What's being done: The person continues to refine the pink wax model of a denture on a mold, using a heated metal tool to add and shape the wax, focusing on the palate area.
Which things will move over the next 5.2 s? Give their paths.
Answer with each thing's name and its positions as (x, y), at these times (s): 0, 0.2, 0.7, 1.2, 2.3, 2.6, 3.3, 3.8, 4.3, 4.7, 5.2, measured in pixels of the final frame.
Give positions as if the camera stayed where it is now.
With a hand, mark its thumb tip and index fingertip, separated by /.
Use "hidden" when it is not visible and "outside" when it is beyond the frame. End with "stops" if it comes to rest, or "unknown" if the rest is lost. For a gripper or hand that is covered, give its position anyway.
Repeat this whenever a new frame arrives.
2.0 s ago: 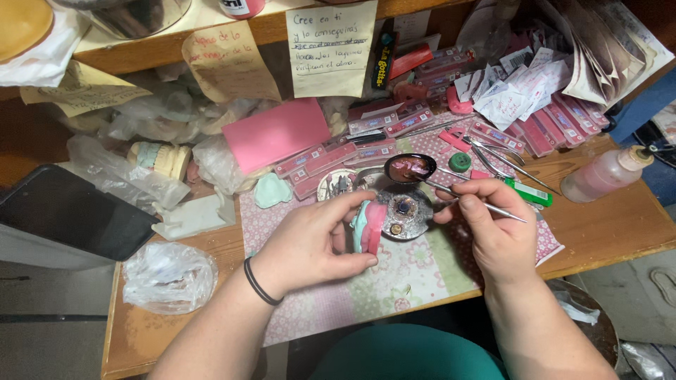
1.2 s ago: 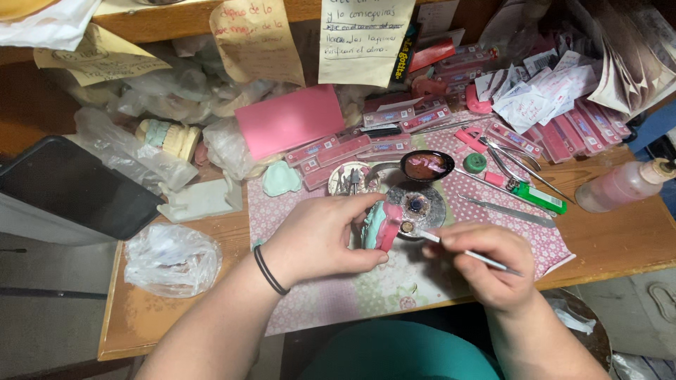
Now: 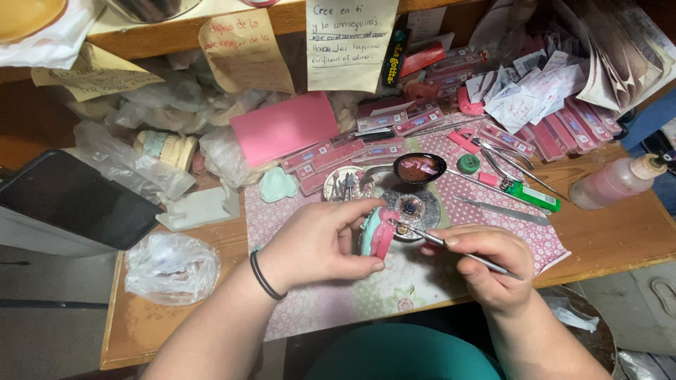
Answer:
pink wax denture on teal mold: (377, 232) (378, 231) (374, 228) (363, 221) (371, 234) stops
metal wax spatula: (454, 247) (451, 254) (472, 220) (472, 218) (472, 241) (448, 248) (446, 256) (450, 244) (479, 204) (476, 202) (442, 254)
left hand: (377, 267)/(384, 207) (376, 266)/(385, 206) (381, 267)/(379, 199) (373, 258)/(380, 195) (368, 258)/(379, 203) (367, 266)/(380, 209) stops
right hand: (463, 266)/(448, 245) (461, 274)/(446, 252) (481, 217)/(464, 213) (474, 213)/(465, 212) (472, 244)/(448, 236) (457, 262)/(434, 246) (454, 274)/(432, 254) (458, 258)/(439, 237) (484, 204)/(469, 191) (480, 202)/(467, 191) (442, 268)/(426, 255)

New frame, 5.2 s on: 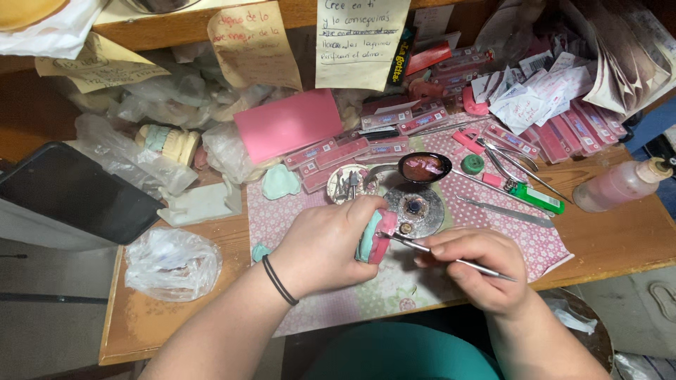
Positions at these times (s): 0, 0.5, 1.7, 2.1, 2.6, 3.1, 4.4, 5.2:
metal wax spatula: (446, 255) (449, 261) (484, 205) (482, 207) (447, 260) (447, 259) (470, 218) (446, 254)
right hand: (446, 270)/(430, 256) (452, 276)/(435, 261) (486, 204)/(471, 194) (487, 206)/(473, 196) (451, 277)/(433, 260) (454, 277)/(437, 258) (480, 226)/(467, 213) (453, 275)/(439, 258)

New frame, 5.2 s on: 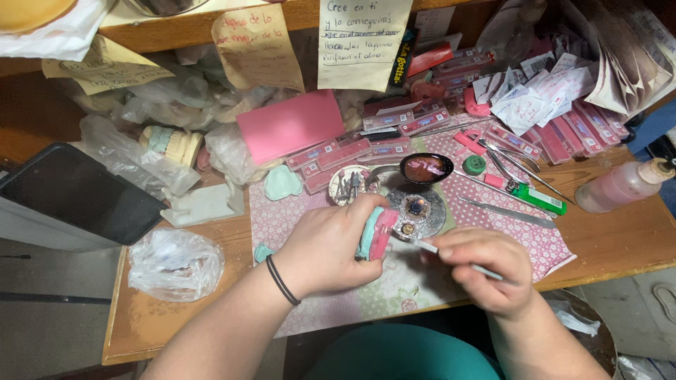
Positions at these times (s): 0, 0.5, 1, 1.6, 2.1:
metal wax spatula: (449, 254) (467, 240) (479, 221) stops
right hand: (456, 275)/(442, 258) (469, 254)/(452, 236) (477, 218)/(465, 215) stops

